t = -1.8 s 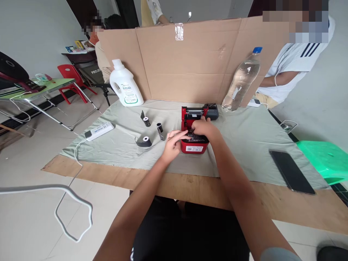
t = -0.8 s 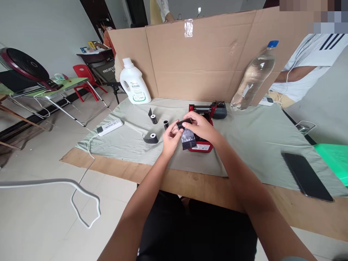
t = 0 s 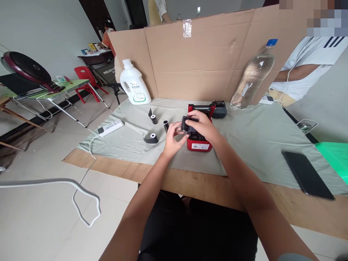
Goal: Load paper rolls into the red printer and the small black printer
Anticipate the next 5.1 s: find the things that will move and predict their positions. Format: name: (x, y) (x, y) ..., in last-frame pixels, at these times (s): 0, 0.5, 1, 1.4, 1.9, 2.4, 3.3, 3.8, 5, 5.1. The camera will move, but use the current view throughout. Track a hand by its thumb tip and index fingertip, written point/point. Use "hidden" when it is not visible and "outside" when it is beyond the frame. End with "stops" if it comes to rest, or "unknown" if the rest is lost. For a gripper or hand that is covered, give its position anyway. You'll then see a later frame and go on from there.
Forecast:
black paper roll: (186, 124) (184, 128) (182, 127) (171, 124) (147, 124) (146, 126) stops
black paper roll: (154, 119) (154, 119) (154, 119) (154, 119) (154, 119) (154, 119) (191, 113) (190, 123) (201, 127) (201, 128)
left hand: (189, 135)/(183, 123) (191, 137)/(178, 120) (186, 135)/(178, 119) (176, 126)/(170, 123) (150, 121)/(146, 122) (144, 122)/(141, 124) (189, 122)/(185, 105) (194, 130)/(188, 124) (200, 142)/(200, 142) (200, 141)/(201, 141)
right hand: (186, 121)/(186, 117) (188, 124)/(185, 122) (186, 121)/(185, 125) (185, 121)/(186, 127) (195, 110)/(194, 116) (196, 111)/(197, 117) (206, 105)/(199, 110) (200, 118)/(197, 120) (205, 127)/(203, 124) (205, 128)/(200, 123)

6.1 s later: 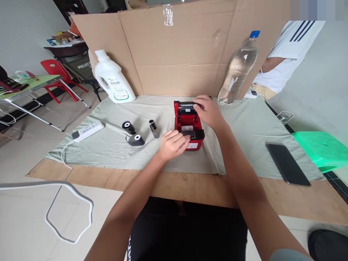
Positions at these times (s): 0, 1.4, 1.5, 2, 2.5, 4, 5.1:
red printer: (189, 133) (189, 127) (187, 116) (183, 104) stops
small black printer: (207, 105) (207, 105) (207, 105) (207, 102) (203, 111) (193, 145) (193, 143)
right hand: (196, 105)/(191, 102) (190, 138)/(195, 120) (188, 127)/(193, 109) (193, 105)/(198, 96) (199, 119)/(212, 103) (185, 158)/(205, 133) (184, 158)/(203, 132)

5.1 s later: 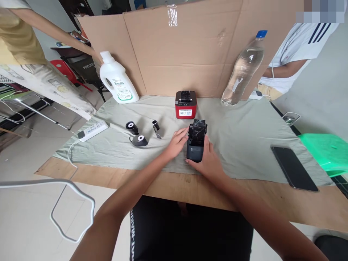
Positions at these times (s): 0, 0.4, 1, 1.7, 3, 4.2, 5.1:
black paper roll: hidden hidden (197, 141) (190, 135) (191, 134) (177, 121) (162, 125)
left hand: (187, 136)/(191, 128) (188, 137)/(191, 130) (190, 147)/(196, 156) (186, 135)/(187, 132) (189, 144)/(186, 123) (178, 137)/(180, 127) (183, 142)/(186, 134)
right hand: (187, 159)/(206, 134) (189, 158)/(202, 137) (200, 142)/(197, 140) (191, 139)/(191, 135) (186, 132)/(184, 126) (175, 124)/(174, 120) (180, 126)/(180, 126)

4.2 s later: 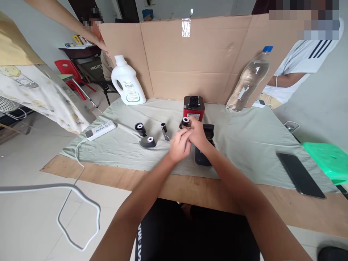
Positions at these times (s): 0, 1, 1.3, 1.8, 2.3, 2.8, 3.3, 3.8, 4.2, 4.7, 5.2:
black paper roll: (185, 123) (171, 127) stops
black paper roll: (150, 142) (150, 142) (150, 142) (151, 142) (195, 142) (209, 145) (214, 140) (207, 140) (207, 138) stops
left hand: (189, 139)/(192, 129) (194, 144)/(197, 137) (193, 142)/(197, 139) (152, 138)/(147, 135) (194, 145)/(196, 141) (208, 147)/(212, 143) (203, 151)/(207, 152) (212, 158)/(214, 160) (216, 161)/(218, 164) stops
right hand: (185, 126)/(184, 123) (190, 129)/(190, 128) (225, 138)/(224, 138) (227, 139)/(226, 138) (214, 144)/(211, 142) (208, 148)/(206, 140) (215, 145)/(212, 138) (212, 142)/(207, 140) (211, 139)/(211, 140) (210, 141)/(210, 141) (211, 137)/(209, 136)

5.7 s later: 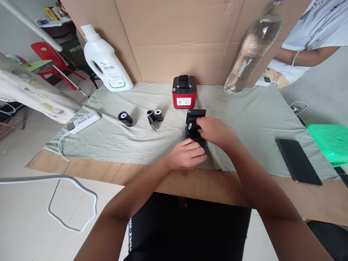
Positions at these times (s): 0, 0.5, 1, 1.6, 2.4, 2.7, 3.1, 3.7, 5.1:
red printer: (184, 92) (184, 92) (184, 92) (184, 92) (184, 92) (184, 92) (184, 92) (184, 92) (188, 127)
small black printer: (196, 137) (196, 137) (197, 137) (196, 141) (197, 139) (195, 139) (216, 104) (209, 100) (212, 96)
left hand: (202, 155)/(203, 158) (202, 153)/(203, 156) (202, 151)/(208, 152) (188, 130)/(190, 128) (193, 143)/(194, 123) (198, 150)/(189, 119) (199, 150)/(201, 139) (206, 169)/(215, 156) (177, 143)/(173, 125)
right hand: (202, 129)/(200, 131) (199, 131)/(196, 131) (201, 130)/(198, 134) (200, 137)/(198, 130) (197, 135)/(206, 127) (184, 136)/(197, 127) (207, 101)/(221, 93) (204, 90)/(212, 81) (184, 145)/(204, 122)

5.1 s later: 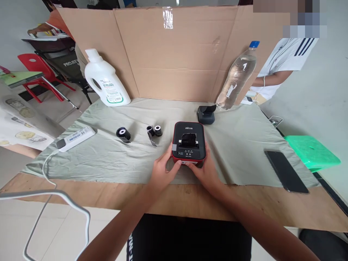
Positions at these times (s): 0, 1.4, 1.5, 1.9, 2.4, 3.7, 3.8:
left hand: (179, 160)/(174, 142) (180, 161)/(180, 147) (181, 162)/(181, 147) (180, 162)/(184, 150) (180, 162)/(183, 151) (183, 138)/(181, 129) (184, 141)/(180, 130)
right hand: (186, 161)/(203, 138) (190, 161)/(201, 139) (192, 159)/(202, 137) (200, 124)/(198, 114) (194, 133)/(200, 136) (185, 133)/(185, 131) (186, 133)/(184, 133)

